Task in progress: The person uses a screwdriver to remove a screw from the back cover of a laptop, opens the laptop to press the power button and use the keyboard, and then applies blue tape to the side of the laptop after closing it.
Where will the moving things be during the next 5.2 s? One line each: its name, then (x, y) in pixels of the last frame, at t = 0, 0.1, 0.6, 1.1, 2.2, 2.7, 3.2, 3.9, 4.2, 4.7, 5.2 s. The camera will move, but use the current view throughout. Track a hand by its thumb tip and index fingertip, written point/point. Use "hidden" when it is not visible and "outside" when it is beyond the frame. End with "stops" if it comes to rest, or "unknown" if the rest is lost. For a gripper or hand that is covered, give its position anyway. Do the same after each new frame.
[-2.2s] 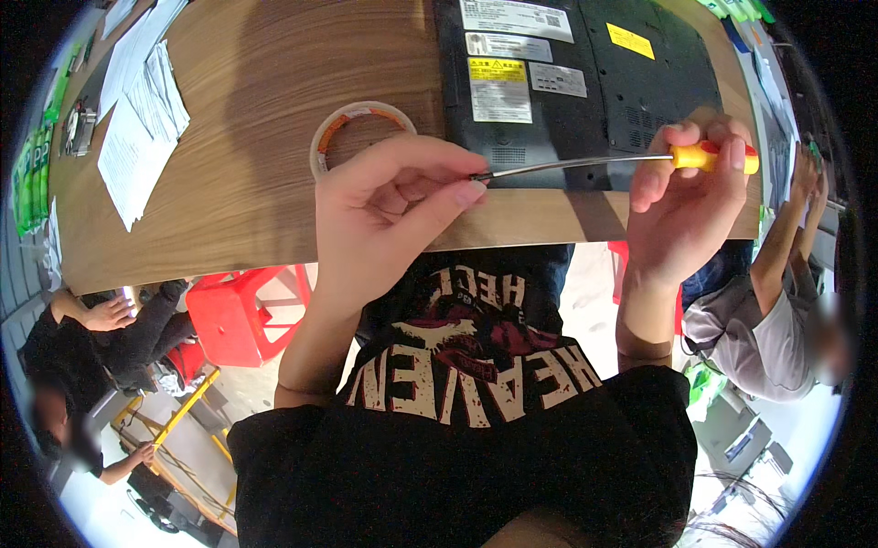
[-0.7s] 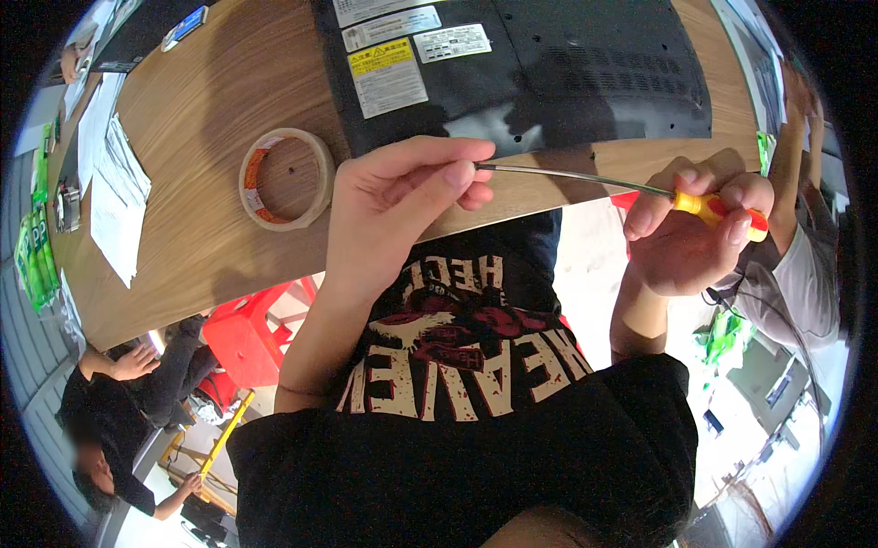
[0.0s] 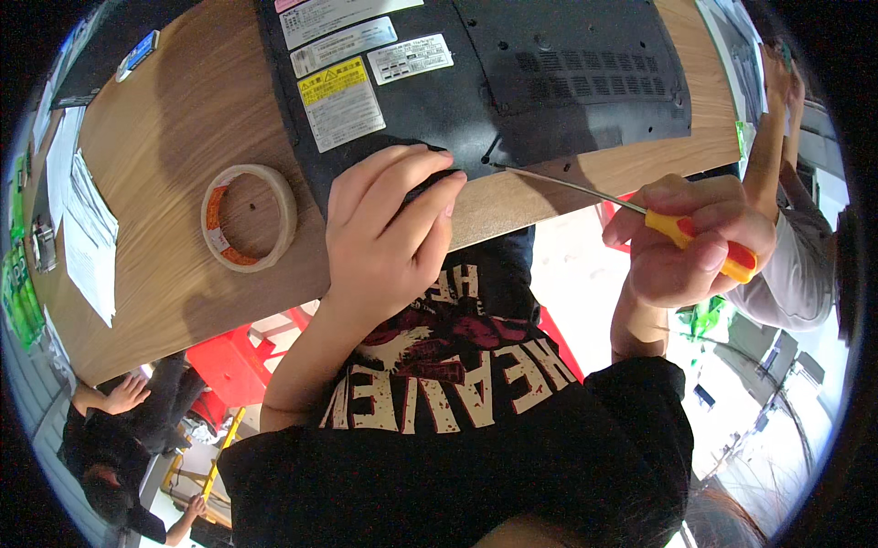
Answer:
yellow and red screwdriver: (658, 222) (649, 216) (627, 207) (609, 196) (599, 199) (604, 169) (604, 148) (573, 169) (552, 135) (620, 185) (592, 166)
small black screw: (499, 167) (491, 164) (476, 155) (460, 155) (453, 149) (457, 148) (463, 144) hidden hidden hidden hidden
left hand: (440, 202)/(455, 178) (438, 202)/(453, 179) (438, 201)/(458, 181) (435, 201)/(455, 181) (430, 202)/(444, 178) (430, 203)/(443, 180) (427, 201)/(444, 179) (514, 178)/(512, 156) (496, 160)/(498, 144) (523, 174)/(522, 154) (525, 180)/(531, 154)
right hand: (716, 250)/(705, 206) (699, 244)/(697, 201) (639, 242)/(671, 187) (627, 223)/(653, 167) (536, 230)/(589, 156) (605, 173)/(637, 118) (599, 124)/(623, 88) (481, 165)/(586, 159) (606, 151)/(595, 64) (584, 188)/(652, 173) (612, 194)/(659, 177)

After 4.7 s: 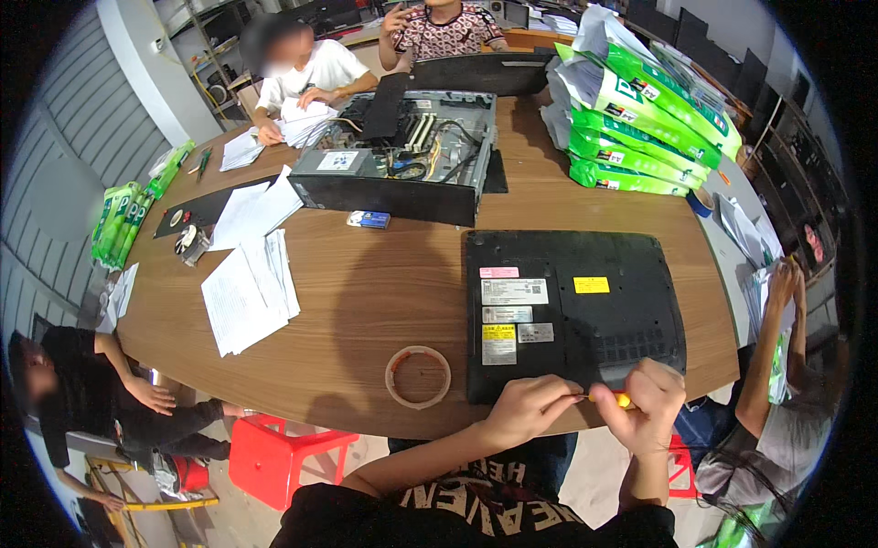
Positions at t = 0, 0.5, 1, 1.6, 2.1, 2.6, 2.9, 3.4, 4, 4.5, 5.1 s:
yellow and red screwdriver: (615, 399) (602, 390) (609, 367) (605, 368) (618, 365) (609, 369) (620, 360) (614, 358) (628, 359) (610, 371) (474, 388)
left hand: (573, 397)/(575, 388) (573, 400)/(579, 388) (577, 391)/(583, 378) (581, 391)/(581, 381) (585, 393)/(584, 384) (588, 388)/(587, 381) (590, 388)/(588, 379) (586, 385)/(584, 378) (527, 405)/(529, 377) (401, 400)/(372, 362) (412, 402)/(390, 375)
right hand: (595, 396)/(623, 388) (602, 395)/(622, 388) (629, 374)/(613, 367) (617, 376)/(620, 344) (639, 356)/(641, 323) (608, 376)/(610, 358) (627, 359)/(639, 340) (615, 362)/(610, 347) (642, 355)/(648, 323) (632, 373)/(643, 335) (489, 404)/(513, 383)

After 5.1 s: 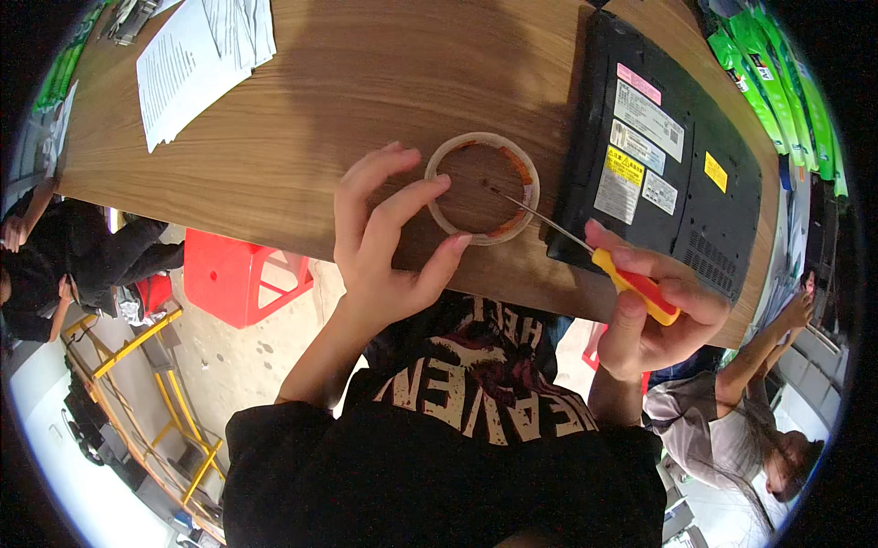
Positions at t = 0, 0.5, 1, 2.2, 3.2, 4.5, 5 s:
yellow and red screwdriver: (604, 260) (606, 254) (679, 316) (684, 377) (734, 374) (762, 348) (764, 337)
small black screw: (486, 182) (494, 186) (528, 257) (604, 249) (719, 311) (733, 313) hidden
left hand: (462, 233)/(441, 180) (437, 213)/(441, 193) (508, 252)/(536, 226) (616, 253)/(631, 259) (607, 332)/(597, 326) (611, 336)/(602, 329) (640, 346)/(635, 344)
right hand: (624, 302)/(675, 290) (626, 287)/(672, 282) (728, 369)/(738, 323) (689, 432)/(719, 420) (741, 404)/(752, 400) (768, 354)/(778, 345) (786, 355)/(786, 322)

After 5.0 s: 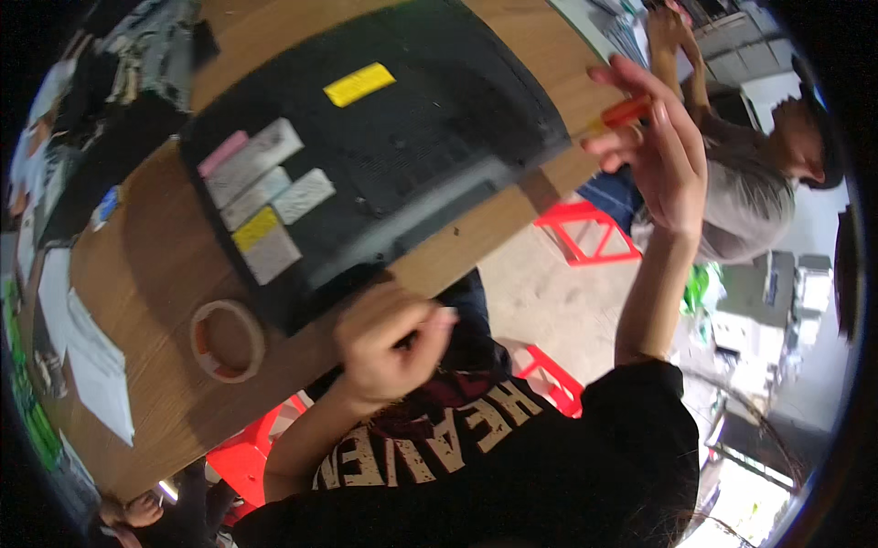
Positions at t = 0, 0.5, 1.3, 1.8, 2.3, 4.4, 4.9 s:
yellow and red screwdriver: (606, 123) (616, 122) (629, 121) (604, 133) (601, 118) (249, 348) (246, 338)
left hand: (451, 310)/(448, 311) (670, 168)/(609, 84) (623, 80)/(596, 50) (605, 146)/(602, 121) (610, 147)/(597, 125) (276, 366)/(180, 355) (257, 382)/(199, 375)
right hand: (658, 102)/(615, 72) (637, 78)/(617, 69) (644, 131)/(631, 96) (627, 108)/(633, 111) (629, 98)/(636, 101) (266, 363)/(249, 346) (260, 349)/(247, 324)

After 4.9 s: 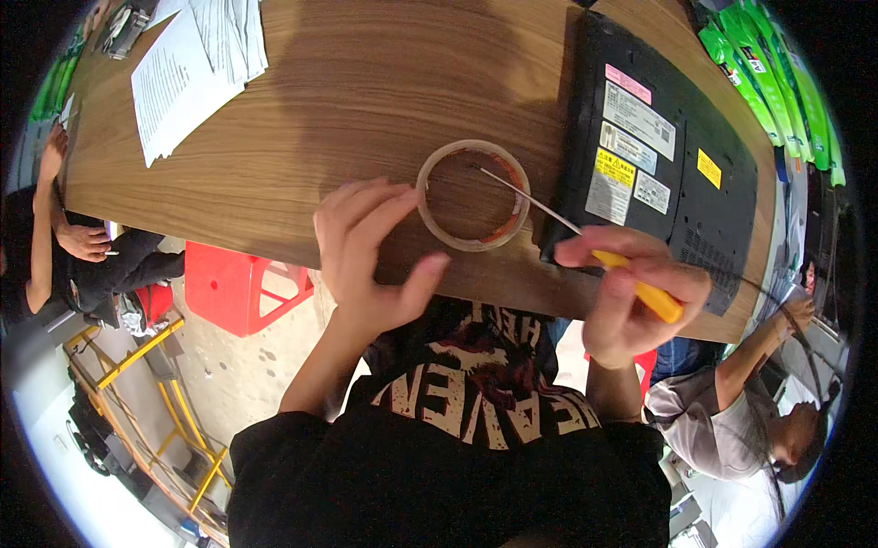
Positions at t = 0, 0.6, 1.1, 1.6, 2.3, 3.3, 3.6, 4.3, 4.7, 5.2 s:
yellow and red screwdriver: (598, 252) (678, 338) (686, 361) (697, 367) (732, 385) (750, 358) (767, 343) (763, 344) (761, 330) (766, 329)
small black screw: hidden (602, 282) (620, 300) (626, 313) (715, 312) (735, 310) (743, 315) hidden hidden hidden
left hand: (456, 257)/(412, 193) (588, 283)/(607, 271) (606, 281)/(618, 288) (607, 296)/(606, 301) (575, 321)/(574, 306) (537, 293)/(536, 276) (541, 296)/(545, 282) (621, 347)/(627, 345) (737, 334)/(754, 316) (749, 329)/(750, 320)
right hand: (597, 272)/(639, 258) (715, 359)/(710, 341) (719, 388)/(714, 366) (725, 390)/(725, 369) (744, 400)/(745, 406) (763, 361)/(769, 370) (767, 328)/(784, 338) (772, 330)/(772, 356) (788, 319)/(775, 347) (781, 336)/(783, 334)

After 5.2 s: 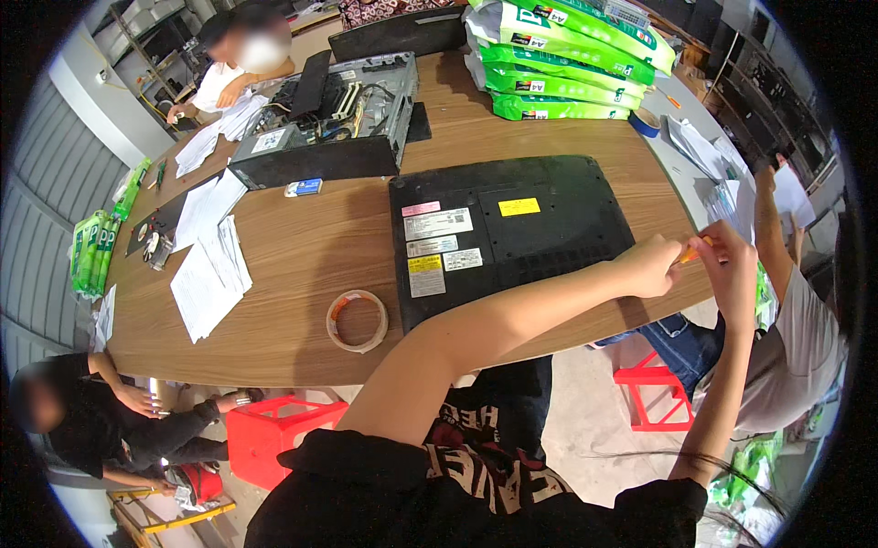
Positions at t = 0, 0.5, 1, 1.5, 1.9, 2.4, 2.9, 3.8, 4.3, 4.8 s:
yellow and red screwdriver: (689, 255) (698, 262) (690, 247) (685, 242) (695, 261) (714, 276) (697, 358) (652, 296) (650, 370) (632, 415)
black laptop: (510, 240) (510, 240) (510, 240) (510, 240) (510, 240) (510, 240) (510, 240) (509, 249) (516, 284) (509, 300)
beige tape roll with orange core: (357, 321) (357, 321) (357, 321) (357, 321) (357, 321) (357, 321) (308, 301) (262, 293) stops
left hand: (678, 273)/(674, 266) (690, 275)/(686, 266) (681, 264)/(683, 263) (677, 251)/(677, 239) (681, 267)/(686, 259) (542, 231)/(559, 211) (320, 327)/(293, 281) (410, 311)/(382, 269) (370, 276)/(380, 266) (376, 298)/(386, 283)
right hand: (700, 240)/(703, 238) (709, 239)/(715, 246) (697, 238)/(704, 236) (696, 243)/(696, 223) (697, 253)/(711, 252) (720, 261)/(721, 256) (734, 344)/(706, 341) (637, 285)/(644, 289) (637, 356)/(648, 355) (620, 391)/(628, 409)

